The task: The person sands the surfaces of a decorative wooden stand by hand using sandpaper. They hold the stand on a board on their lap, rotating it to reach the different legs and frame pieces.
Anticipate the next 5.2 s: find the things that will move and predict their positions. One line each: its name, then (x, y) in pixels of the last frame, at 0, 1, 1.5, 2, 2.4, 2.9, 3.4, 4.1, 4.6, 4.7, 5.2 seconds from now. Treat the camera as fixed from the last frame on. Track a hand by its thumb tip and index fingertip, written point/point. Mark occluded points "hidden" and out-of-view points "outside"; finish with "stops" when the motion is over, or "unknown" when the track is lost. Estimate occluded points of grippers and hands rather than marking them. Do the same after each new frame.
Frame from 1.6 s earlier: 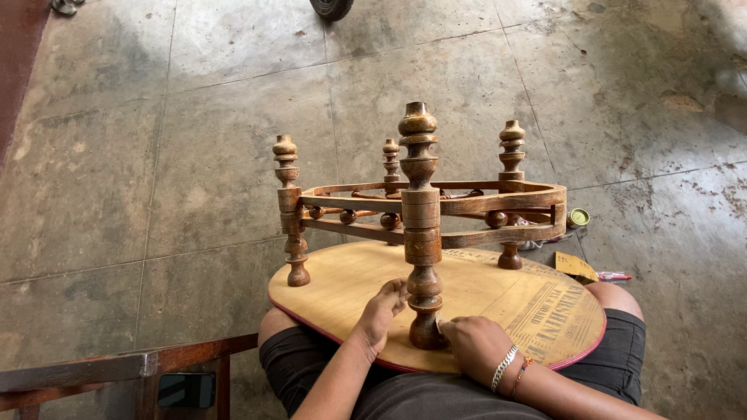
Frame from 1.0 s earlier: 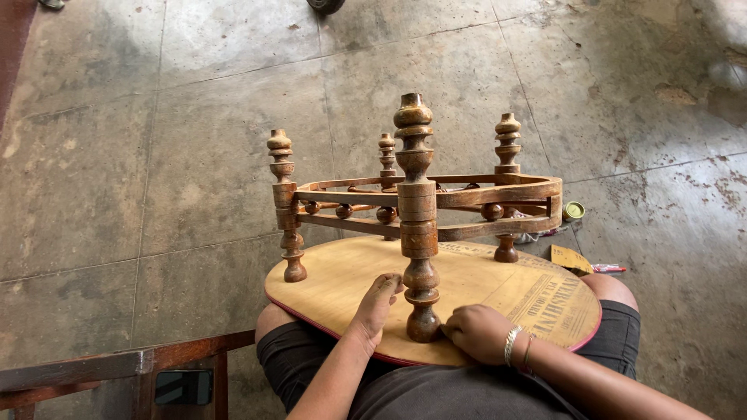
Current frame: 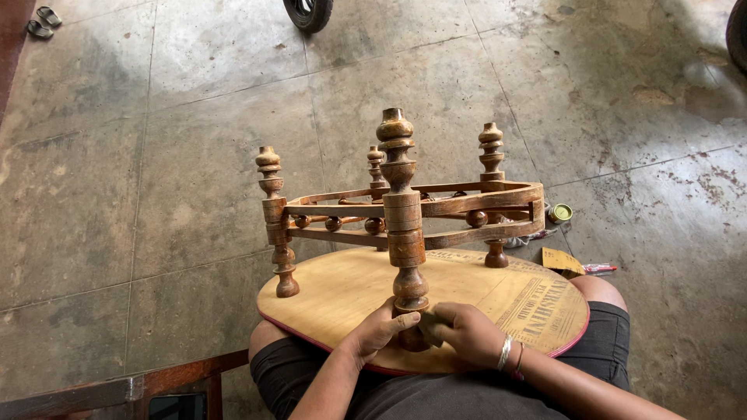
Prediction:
piece of dark sandpaper: (430, 328) (406, 321) (410, 327) (400, 327) (404, 331) (405, 330) (425, 331) (448, 285) (452, 290) (453, 289) (422, 300)
left hand: (420, 320)/(424, 303) (404, 329)/(393, 317) (415, 328)/(409, 314) (401, 332)/(406, 323) (404, 334)/(410, 327) (401, 326)/(407, 325) (421, 319)/(411, 317) (424, 318)/(411, 295) (434, 327)/(426, 328) (420, 325)/(417, 314) (411, 289)/(400, 282)
right hand: (432, 330)/(432, 331) (413, 334)/(431, 335) (421, 336)/(429, 338) (411, 337)/(423, 341) (412, 339)/(424, 344) (410, 339)/(425, 342) (434, 320)/(436, 328) (458, 281)/(456, 293) (461, 287)/(466, 299) (461, 288)/(472, 301) (428, 314)/(429, 308)

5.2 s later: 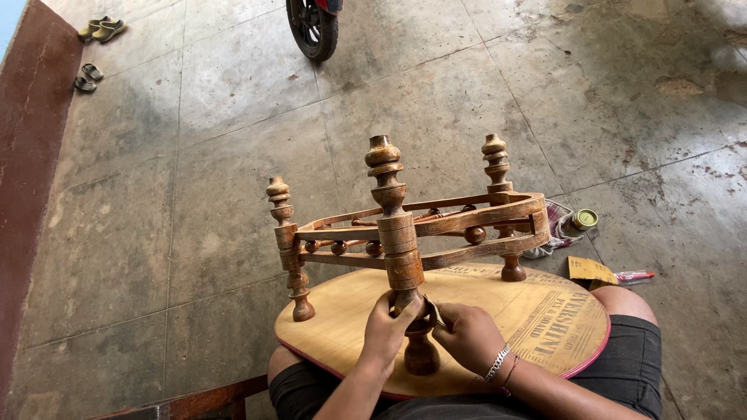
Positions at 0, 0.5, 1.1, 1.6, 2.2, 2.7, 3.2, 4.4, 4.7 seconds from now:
wooden stand with turned legs and oval top: (412, 259) (412, 265) (420, 255) (413, 244) (428, 262) (413, 258) (390, 277) (395, 250) (387, 255)
piece of dark sandpaper: (430, 313) (475, 253) (594, 291) (602, 290) (568, 374) hidden hidden hidden hidden
left hand: (418, 302)/(409, 295) (431, 298)/(424, 296) (450, 312)/(405, 286) (439, 303)/(425, 281) (375, 323)/(374, 300) (320, 325)/(326, 299) (302, 313)/(289, 289) (320, 269)/(319, 251) (296, 275)/(282, 258)
right hand: (436, 327)/(437, 321) (484, 260)/(489, 264) (603, 292)/(594, 284) (618, 293)/(603, 287) (592, 383)/(586, 362) (579, 253)/(575, 261) (517, 266)/(491, 291) (478, 233)/(474, 249) (452, 252)/(452, 265)

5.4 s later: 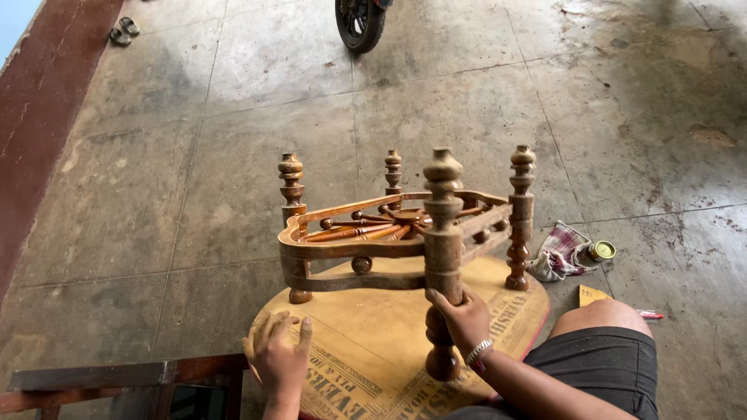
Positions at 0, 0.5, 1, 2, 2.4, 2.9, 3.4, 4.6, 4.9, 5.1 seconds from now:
wooden stand with turned legs and oval top: (406, 266) (403, 265) (407, 261) (412, 260) (411, 253) stops
piece of dark sandpaper: hidden hidden hidden (481, 335) (465, 313) (449, 311) (446, 319) (453, 316) (458, 313) (461, 309)
left hand: (306, 320)/(294, 324) (324, 314)/(312, 313) (333, 317)/(318, 309) (450, 337)/(438, 293) (461, 329)/(438, 310) (450, 310)/(437, 317) (449, 310)/(461, 300) (456, 308)/(455, 307) (467, 305)/(461, 308) (462, 305)/(458, 307)
right hand: (429, 290)/(436, 293) (443, 294)/(446, 298) (439, 296)/(451, 293) (486, 316)/(494, 306) (483, 304)/(494, 298) (464, 313)/(468, 311) (461, 310)/(465, 308) (465, 311)/(467, 311) (466, 303)/(468, 307) (468, 307)/(474, 312)

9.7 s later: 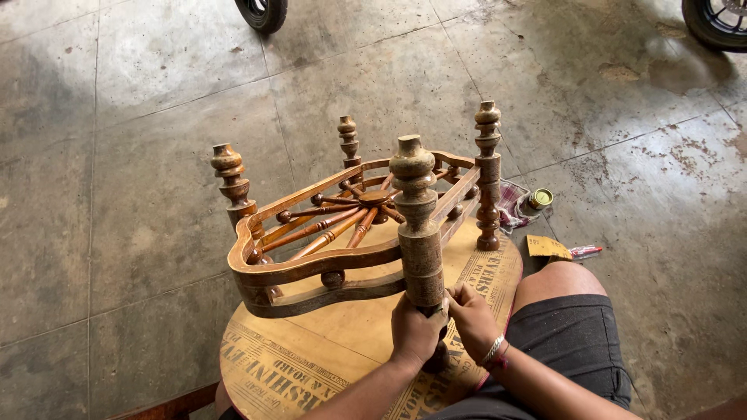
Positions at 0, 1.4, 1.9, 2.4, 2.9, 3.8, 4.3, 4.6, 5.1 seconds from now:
left hand: (446, 303)/(437, 292) (392, 281)/(412, 261) (406, 275)/(394, 250) (405, 276)/(399, 259) (404, 282)/(410, 260) (409, 286)/(412, 262) (404, 289)/(423, 297) (399, 289)/(410, 260) (401, 292)/(406, 263)
right hand: (443, 292)/(445, 298) (434, 304)/(433, 303) (432, 343)/(433, 292) (441, 363)/(438, 295) (449, 356)/(444, 292) (418, 372)/(440, 293) (415, 331)/(420, 300) (442, 358)/(444, 299) (445, 356)/(437, 294)

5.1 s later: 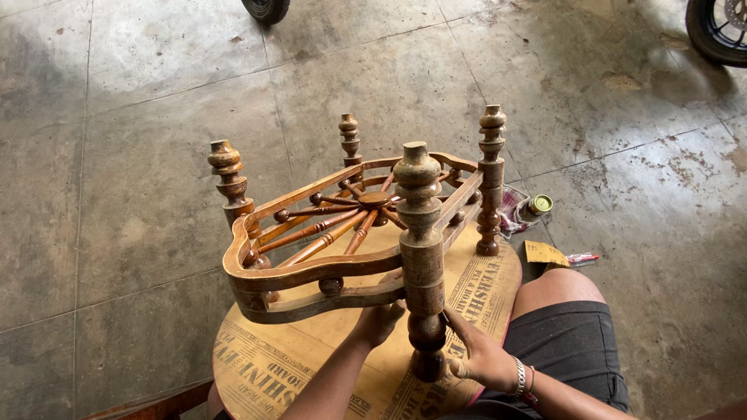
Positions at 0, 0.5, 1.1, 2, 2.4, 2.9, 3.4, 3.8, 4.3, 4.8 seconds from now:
wooden stand with turned legs and oval top: (377, 254) (379, 252) (385, 250) (394, 245) stops
left hand: (406, 299)/(411, 268) (418, 319)/(427, 303) (407, 315)/(426, 305) (394, 327)/(402, 317) (401, 317)/(410, 307) (407, 319)/(411, 310) (397, 313)/(402, 307) (428, 326)/(414, 311) (423, 322)/(422, 310) (423, 324)/(407, 309)
right hand: (449, 366)/(441, 301) (424, 335)/(412, 296) (432, 329)/(415, 302) (434, 317)/(415, 303) (451, 305)/(418, 305) (442, 307)/(415, 302) (429, 310)/(413, 302) (428, 310)/(415, 302) (422, 311)/(441, 298) (422, 309)/(437, 296)

